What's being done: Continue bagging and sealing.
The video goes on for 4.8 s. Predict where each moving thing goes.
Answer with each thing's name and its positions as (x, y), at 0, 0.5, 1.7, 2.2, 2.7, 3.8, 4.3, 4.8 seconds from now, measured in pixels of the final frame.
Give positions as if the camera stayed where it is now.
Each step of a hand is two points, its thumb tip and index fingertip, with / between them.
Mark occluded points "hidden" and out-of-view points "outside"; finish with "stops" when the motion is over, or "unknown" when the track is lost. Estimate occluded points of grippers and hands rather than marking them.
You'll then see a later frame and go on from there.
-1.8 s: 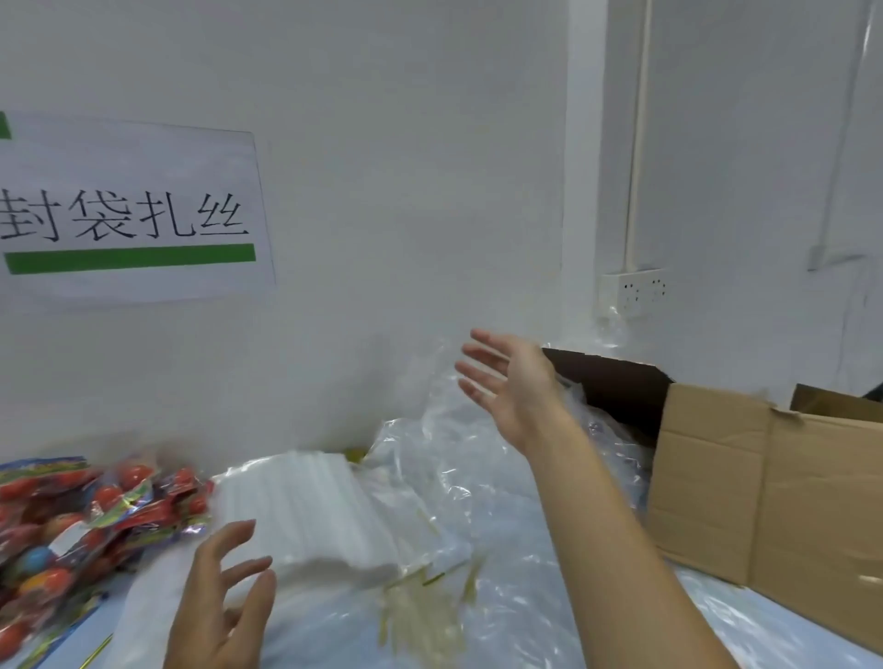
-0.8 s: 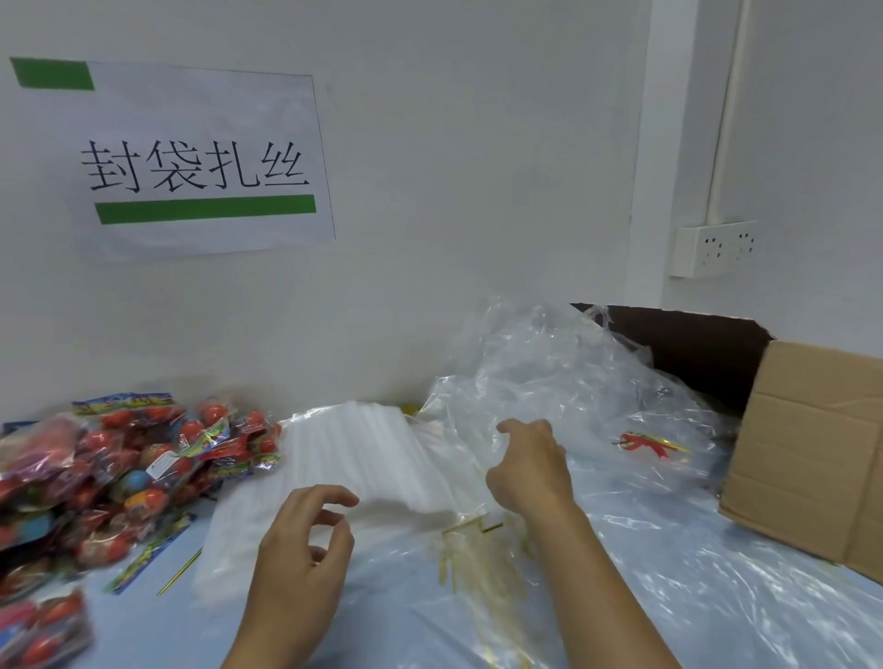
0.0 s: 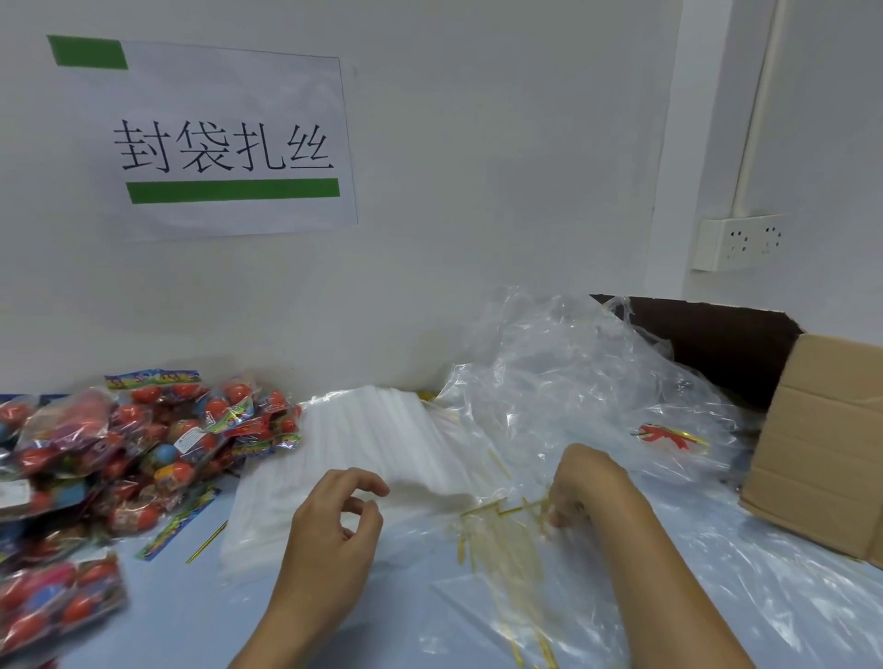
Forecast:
clear plastic bag: (545, 572) (463, 527) (333, 520) (323, 515) (310, 513) (289, 536) (329, 523) (324, 557)
left hand: (368, 502)/(392, 497) (351, 478)/(373, 476) (331, 503)/(304, 508) (339, 475)/(327, 471) (296, 481)/(277, 462) (273, 490)/(270, 434) (333, 491)/(288, 462) (187, 532)/(158, 499)
right hand: (564, 525)/(572, 514) (458, 424)/(423, 394) (411, 442)/(395, 441) (350, 481)/(361, 448) (393, 450)/(380, 434) (352, 484)/(346, 453) (436, 456)/(416, 427) (400, 498)/(359, 430)

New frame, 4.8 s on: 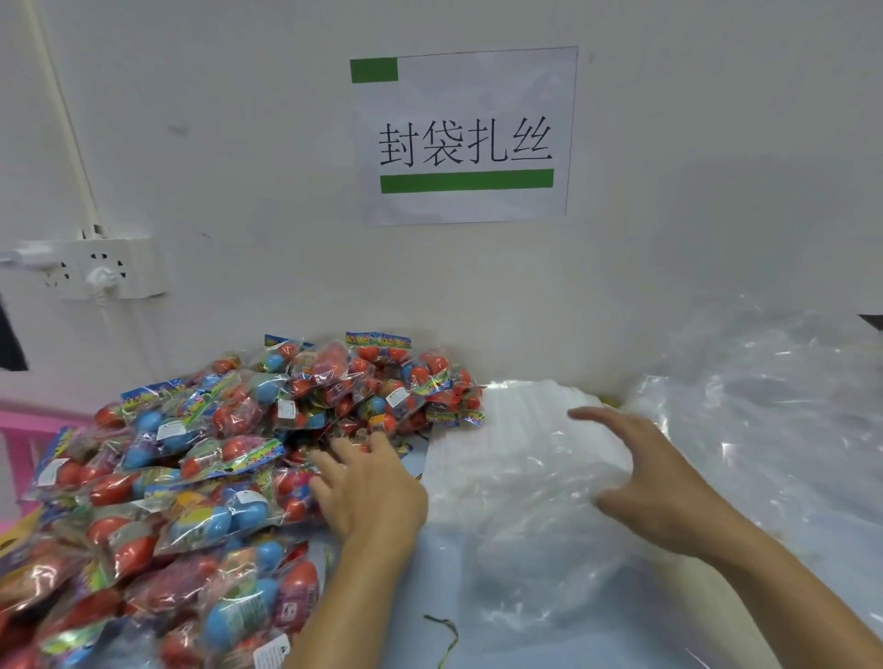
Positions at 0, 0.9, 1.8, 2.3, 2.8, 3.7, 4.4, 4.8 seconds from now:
clear plastic bag: (552, 531) (534, 580) stops
toy egg packet with blue header: (297, 494) (442, 409) (540, 429) (547, 432) (567, 429) (577, 423) (560, 414) (581, 416)
toy egg packet with blue header: (228, 457) (228, 457) (228, 457) (236, 455) (384, 420) (546, 455) (524, 427) (551, 431)
left hand: (396, 474)/(375, 440) (391, 382)/(414, 365) (522, 416)/(498, 430) (298, 430)/(248, 437) (402, 374)/(412, 411) (570, 448)/(564, 408) (522, 381)/(514, 391) (524, 374)/(530, 395)
right hand: (598, 500)/(563, 418) (522, 460)/(508, 432) (556, 428)/(547, 423) (573, 432)/(566, 422) (595, 426)/(581, 417) (571, 418)/(553, 412) (523, 409)/(526, 397) (538, 409)/(532, 407)

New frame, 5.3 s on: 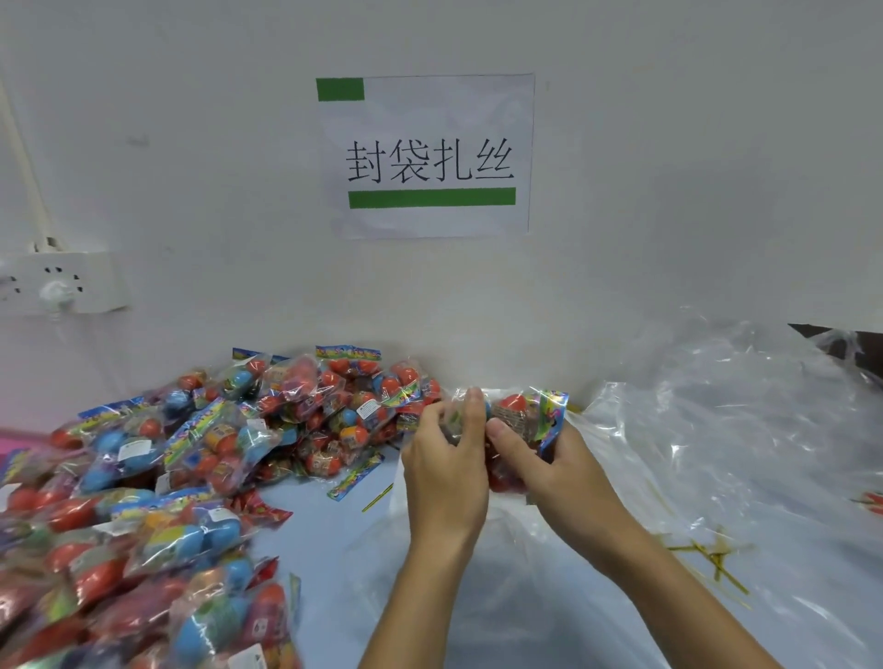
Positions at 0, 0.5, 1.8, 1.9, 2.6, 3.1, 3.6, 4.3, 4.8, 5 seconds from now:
clear plastic bag: (490, 579) (490, 579) (490, 579) (490, 579) (490, 533) (493, 554) (486, 547) (484, 548) (496, 532) (508, 536)
toy egg packet with blue header: (517, 430) (480, 427) (516, 419) (515, 417) (575, 402) (527, 382) (515, 385) (523, 473) (550, 471) (536, 469)
toy egg packet with blue header: (494, 444) (454, 444) (495, 436) (493, 435) (557, 417) (499, 430) (488, 430) (520, 509) (549, 505) (532, 503)
left hand: (471, 383)/(475, 413) (434, 379)/(438, 397) (474, 378)/(491, 416) (465, 377)/(485, 427) (464, 459)/(467, 471) (453, 482)/(470, 492) (451, 451)/(460, 468) (447, 443)/(447, 441) (478, 451)/(473, 455) (499, 439)/(499, 453)
right hand: (491, 420)/(477, 425) (458, 388)/(443, 425) (498, 383)/(488, 421) (494, 380)/(491, 422) (592, 344)/(551, 392) (499, 373)/(502, 361) (486, 371)/(499, 358) (477, 459)/(504, 465) (512, 442)/(537, 442) (502, 434)/(529, 458)

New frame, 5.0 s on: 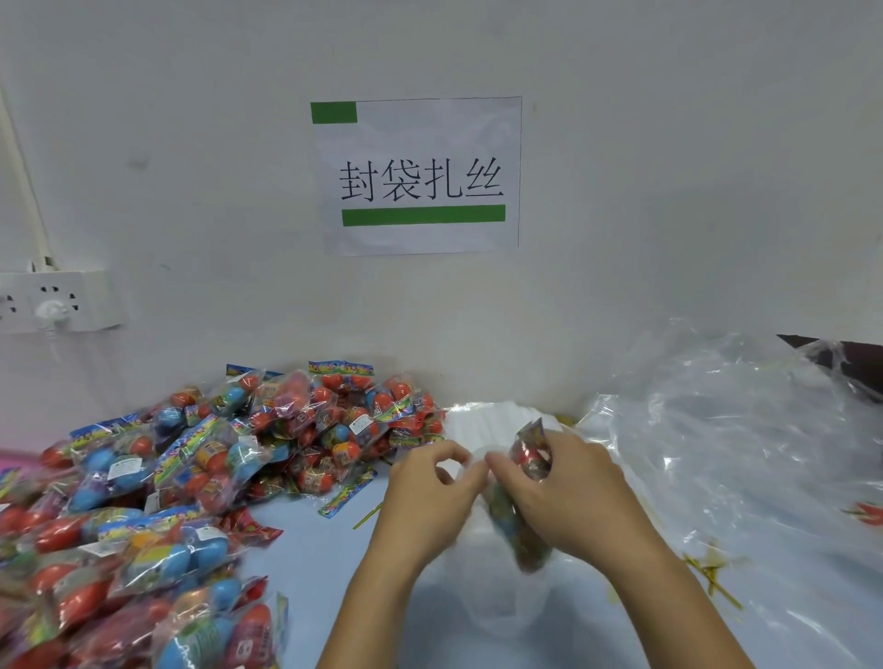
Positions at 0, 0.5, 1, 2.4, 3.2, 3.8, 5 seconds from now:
clear plastic bag: (494, 552) (503, 539) (476, 477) (474, 402) (526, 405) (502, 439) (501, 459)
toy egg packet with blue header: (524, 483) (517, 494) (535, 456) hidden (545, 405) (523, 425) (509, 448)
toy egg packet with blue header: (517, 517) (509, 525) (513, 470) hidden (522, 416) (505, 432) (486, 453)
left hand: (488, 454)/(489, 467) (500, 446)/(500, 445) (436, 408)/(422, 417) (512, 426)/(520, 423) (484, 438)/(479, 451) (480, 422)/(469, 452) (469, 404)/(460, 416)
right hand: (490, 448)/(518, 472) (503, 453)/(518, 483) (531, 406)/(523, 448) (457, 472)/(438, 456) (516, 432)/(541, 402) (504, 435)/(516, 426) (472, 446)/(484, 423)

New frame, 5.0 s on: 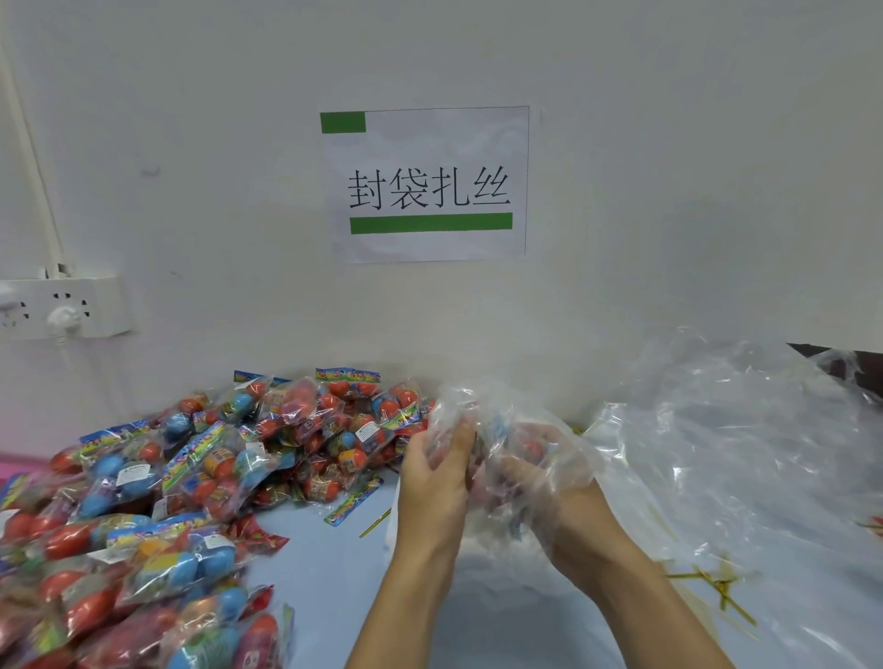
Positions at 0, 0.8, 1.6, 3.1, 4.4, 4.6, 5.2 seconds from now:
clear plastic bag: (510, 469) (558, 447) (539, 463) (521, 480) (472, 504) (465, 508) (476, 491)
toy egg packet with blue header: (517, 458) (561, 429) (539, 440) (524, 474) (479, 515) (481, 522) (483, 526)
toy egg packet with blue header: (494, 462) (545, 437) (521, 449) (509, 483) (465, 531) (468, 543) (472, 539)
left hand: (477, 413)/(468, 424) (522, 515)/(535, 525) (490, 445)/(490, 490) (484, 435)/(482, 439) (393, 424)/(398, 422) (359, 454)/(373, 453) (374, 445)/(386, 449)
right hand: (480, 455)/(492, 432) (547, 444)/(553, 435) (516, 462)/(520, 441) (490, 466)/(501, 471) (494, 460)/(540, 511) (513, 466)/(531, 508) (534, 455)/(532, 478)

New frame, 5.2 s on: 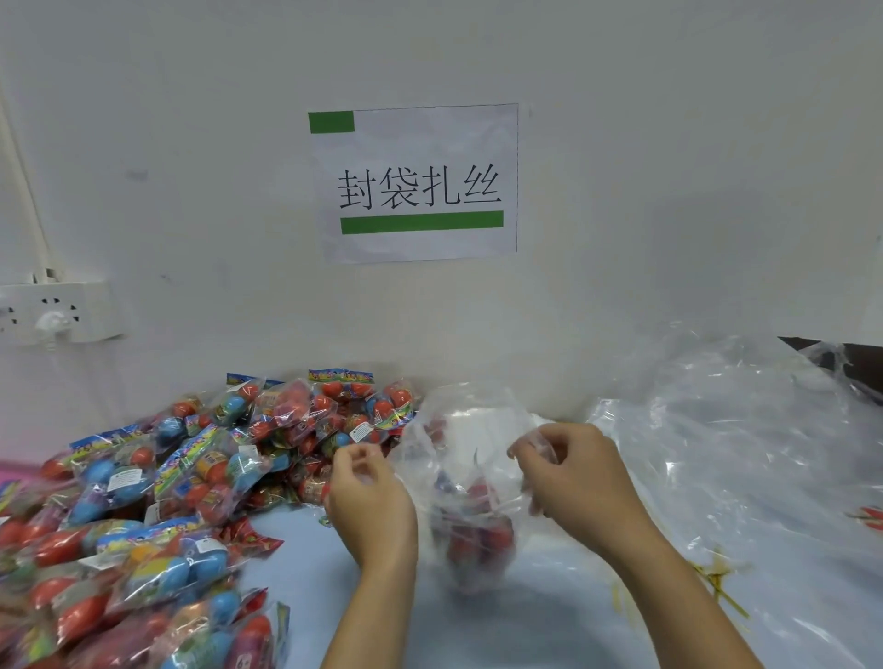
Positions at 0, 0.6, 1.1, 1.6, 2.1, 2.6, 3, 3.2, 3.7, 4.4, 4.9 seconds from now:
clear plastic bag: (469, 490) (492, 500) (482, 485) (487, 520) (523, 526) (505, 557) (514, 554) (523, 556) (533, 551) (525, 547) (515, 569)
toy egg packet with blue header: (476, 524) (495, 551) (484, 527) (486, 545) (515, 546) (491, 578) (490, 581) (495, 581) (505, 582) (507, 568) (504, 573)
toy egg packet with blue header: (465, 538) (484, 562) (468, 540) (473, 562) (497, 562) (480, 585) (480, 584) (485, 584) (496, 588) (495, 573) (490, 582)
toy egg packet with red header: (421, 424) (421, 424) (421, 424) (421, 424) (421, 424) (421, 424) (421, 424) (421, 424) (420, 424) (428, 386) (453, 420)
left hand: (366, 446)/(378, 449) (410, 411)/(402, 496) (443, 403)/(426, 455) (450, 401)/(444, 478) (466, 504)/(483, 518) (449, 490)/(467, 498) (430, 447)/(445, 437) (440, 433)/(429, 393) (419, 415)/(431, 401) (391, 373)/(412, 398) (429, 403)/(412, 349)
right hand: (526, 453)/(525, 475) (562, 462)/(562, 488) (544, 471)/(543, 490) (552, 473)/(553, 486) (564, 446)/(562, 417) (474, 479)/(448, 461) (488, 476)/(452, 460) (484, 478)/(449, 465) (479, 478)/(448, 466) (509, 448)/(482, 421) (450, 420)/(441, 418)

